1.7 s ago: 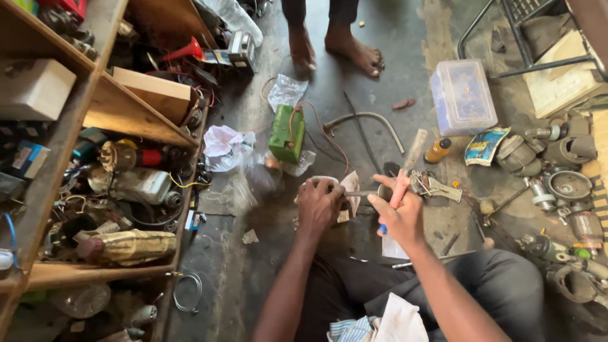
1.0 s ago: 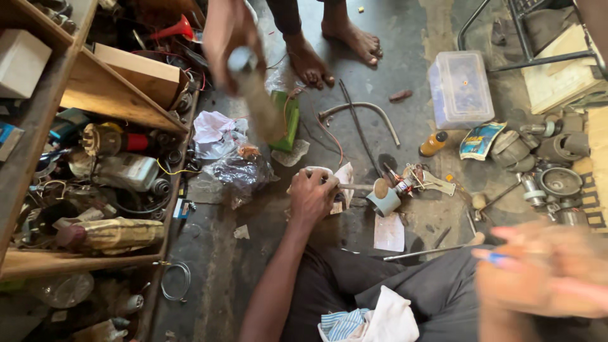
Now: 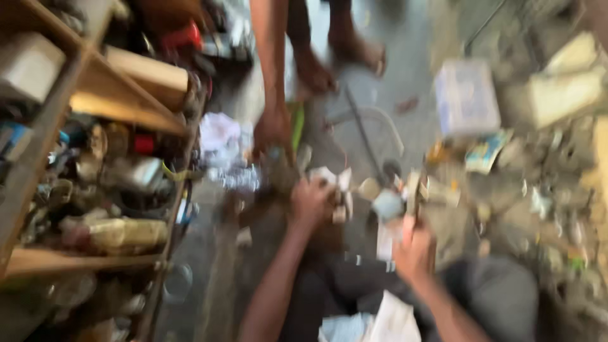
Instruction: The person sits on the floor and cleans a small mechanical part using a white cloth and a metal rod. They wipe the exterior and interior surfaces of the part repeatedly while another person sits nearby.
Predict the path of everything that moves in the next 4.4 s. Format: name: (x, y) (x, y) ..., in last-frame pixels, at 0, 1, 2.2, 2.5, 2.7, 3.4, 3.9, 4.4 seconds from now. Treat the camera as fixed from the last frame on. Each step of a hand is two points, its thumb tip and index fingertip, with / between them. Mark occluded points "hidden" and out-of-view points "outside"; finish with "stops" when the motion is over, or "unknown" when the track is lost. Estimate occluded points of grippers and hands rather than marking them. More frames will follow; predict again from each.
metal gear housing: (321, 183) (316, 183) (324, 227) (337, 236) (340, 239) (336, 244) (340, 249) (341, 257)
red-handled pliers: (410, 214) (405, 201) (370, 231) (396, 220) (389, 230) (404, 230) (398, 228) (412, 231)
left hand: (325, 190)/(329, 175) (318, 203)/(317, 170) (293, 222)/(321, 201) (334, 235)/(334, 205) (344, 242)/(337, 208) (327, 241)/(332, 211) (337, 254)/(339, 217) (347, 271)/(346, 224)
right hand: (389, 231)/(380, 217) (405, 220)/(398, 211) (378, 245)/(369, 234) (430, 250)/(401, 235) (434, 252)/(402, 241) (442, 251)/(407, 228) (436, 241)/(406, 215) (425, 247)/(427, 214)

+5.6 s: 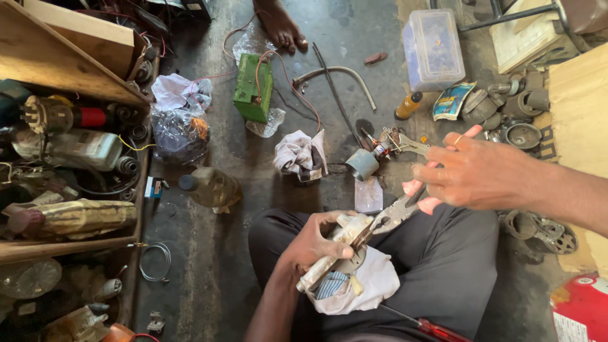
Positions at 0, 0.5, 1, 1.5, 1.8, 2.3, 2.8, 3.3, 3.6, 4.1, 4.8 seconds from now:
metal gear housing: (342, 245) (320, 216) (324, 209) (327, 212) (329, 211) (338, 212) (358, 213) (361, 213) (365, 215) (364, 239) (311, 235)
red-handled pliers: (410, 201) (401, 181) (374, 201) hidden hidden hidden hidden hidden hidden (359, 207) (359, 207)
left hand: (349, 252)/(359, 220) (309, 217)/(324, 193) (302, 196)/(319, 187) (305, 200)/(327, 193) (302, 200)/(338, 192) (309, 203)/(346, 192) (369, 233)/(338, 193) (368, 237)/(343, 197) (369, 239)/(353, 202) (365, 260)/(355, 218) (319, 247)/(293, 218)
right hand: (429, 206)/(414, 175) (427, 205)/(406, 191) (376, 224)/(380, 217) (354, 223)/(354, 212) (354, 227)/(346, 213) (358, 222)/(351, 209) (377, 203)/(367, 188) (377, 229)/(373, 191) (375, 232)/(373, 193) (364, 247)/(366, 213) (365, 246)/(362, 227)

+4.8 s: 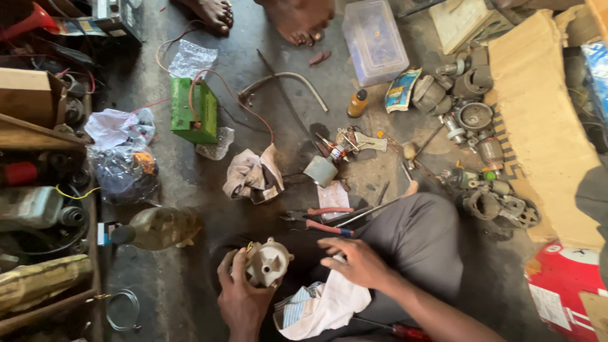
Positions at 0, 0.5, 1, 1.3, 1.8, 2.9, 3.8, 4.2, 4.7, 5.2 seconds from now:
metal gear housing: (268, 263) (258, 261) (258, 260) (261, 263) (260, 252) (299, 231) (301, 231) (283, 230) (281, 168) (287, 135)
T-shaped metal socket wrench: (374, 210) (374, 210) (374, 210) (374, 210) hidden (408, 162) (381, 165) (365, 165) (374, 132) (381, 124)
left hand: (279, 274)/(245, 250) (268, 272)/(232, 249) (269, 273)/(236, 249) (271, 276)/(239, 251) (275, 265)/(235, 235) (310, 253)/(281, 208) (310, 249)/(285, 208) (296, 241)/(251, 206) (275, 184)/(252, 139) (284, 155)/(258, 111)
right hand: (326, 263)/(322, 242) (356, 214)/(350, 211) (344, 227)/(346, 228) (346, 217)/(348, 217) (404, 155)/(401, 152) (422, 132)/(410, 166) (381, 146)/(372, 178) (361, 148)/(352, 179) (374, 124)/(359, 129) (370, 120)/(358, 120)

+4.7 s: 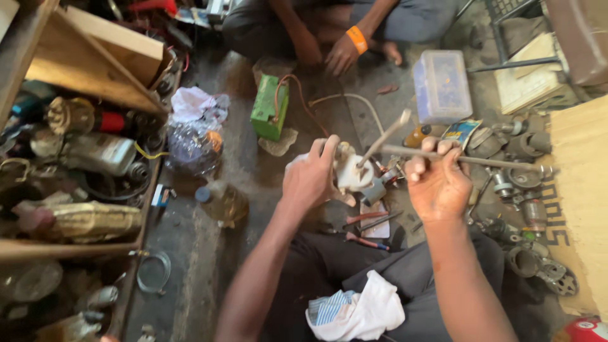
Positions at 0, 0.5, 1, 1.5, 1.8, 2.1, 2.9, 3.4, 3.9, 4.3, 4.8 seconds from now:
metal gear housing: (351, 171) (358, 145) (358, 140) (358, 138) (359, 135) (363, 131) hidden hidden hidden hidden hidden
red-handled pliers: (357, 231) (357, 231) (357, 231) (357, 231) (357, 231) (357, 231) (348, 227) (351, 225) (369, 217) (456, 199) (480, 157)
T-shaped metal socket wrench: (451, 158) (453, 150) (450, 152) (450, 157) (453, 158) (452, 152) (449, 109) (461, 89) (469, 83) (477, 78) (468, 81)
left hand: (340, 185)/(334, 139) (350, 162)/(340, 118) (355, 167)/(340, 115) (354, 167)/(340, 111) (350, 155)/(341, 107) (360, 157)/(351, 98) (383, 106)/(380, 97) (386, 101)/(370, 103) (390, 98)/(374, 99) (396, 95)/(381, 96) (392, 94)/(379, 95)
right hand: (459, 149)/(442, 151) (448, 147)/(435, 144) (438, 150)/(427, 146) (437, 152)/(426, 148) (437, 153)/(426, 148) (435, 143)/(424, 140) (348, 234)/(348, 221) (353, 234)/(354, 230) (373, 228)/(371, 222) (470, 217)/(441, 214) (470, 189)/(464, 175)

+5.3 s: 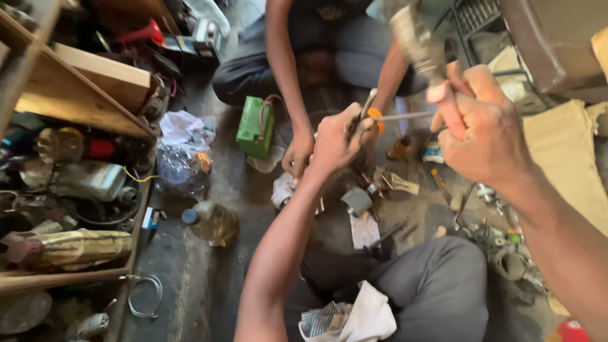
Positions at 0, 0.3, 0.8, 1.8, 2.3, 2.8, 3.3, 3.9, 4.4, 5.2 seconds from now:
red-handled pliers: (434, 81) (527, 53) (400, 100) (435, 86) (453, 78) (410, 108) (394, 146) hidden hidden (457, 134)
T-shaped metal socket wrench: (418, 115) (438, 125) (416, 136) (451, 148) (442, 170) (420, 166) (413, 187) (432, 184) (414, 193) (412, 200)
left hand: (373, 122)/(359, 125) (377, 123)/(365, 123) (378, 127)/(371, 123) (381, 132)/(378, 124) (383, 133)/(383, 124) (383, 138)/(382, 131) (374, 139)/(374, 132) (378, 140)/(380, 131) (371, 140)/(370, 131) (370, 142)/(372, 137)
right hand: (441, 124)/(432, 130) (459, 116)/(438, 113) (443, 128)/(416, 115) (459, 138)/(433, 122) (457, 136)/(434, 121) (448, 144)/(419, 130) (443, 160)/(419, 153) (441, 157)/(417, 144) (463, 142)/(449, 134) (460, 176)/(448, 164)

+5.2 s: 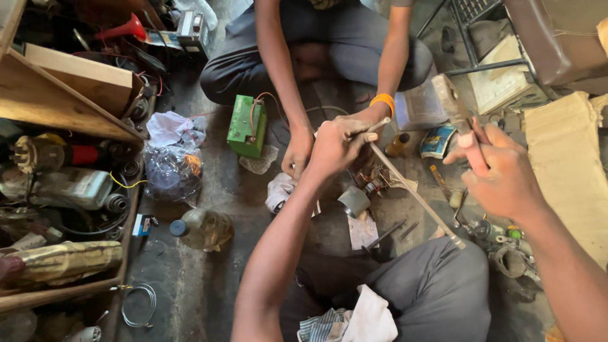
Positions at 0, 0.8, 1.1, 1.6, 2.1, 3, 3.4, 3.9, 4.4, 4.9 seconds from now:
red-handled pliers: (463, 128) (462, 185) (496, 199) (444, 213) (430, 218) (412, 211) stops
T-shaped metal socket wrench: (413, 192) (419, 185) (433, 198) (400, 229) (395, 237) stops
left hand: (371, 136)/(374, 131) (395, 139)/(400, 128) (414, 162)/(411, 147) (379, 220)/(374, 217) (326, 232)/(322, 222) (251, 275)/(248, 263) (252, 277)/(249, 264) (252, 273)/(248, 262) (253, 274)/(248, 263) (253, 280)/(249, 269)
right hand: (465, 170)/(452, 158) (448, 218)/(454, 208) (477, 232)/(483, 213) (447, 235)/(441, 219) (437, 241)/(433, 220) (353, 260)/(348, 257) (350, 262)/(342, 258) (383, 187)/(385, 183) (348, 172)/(350, 167) (319, 169)/(316, 164)

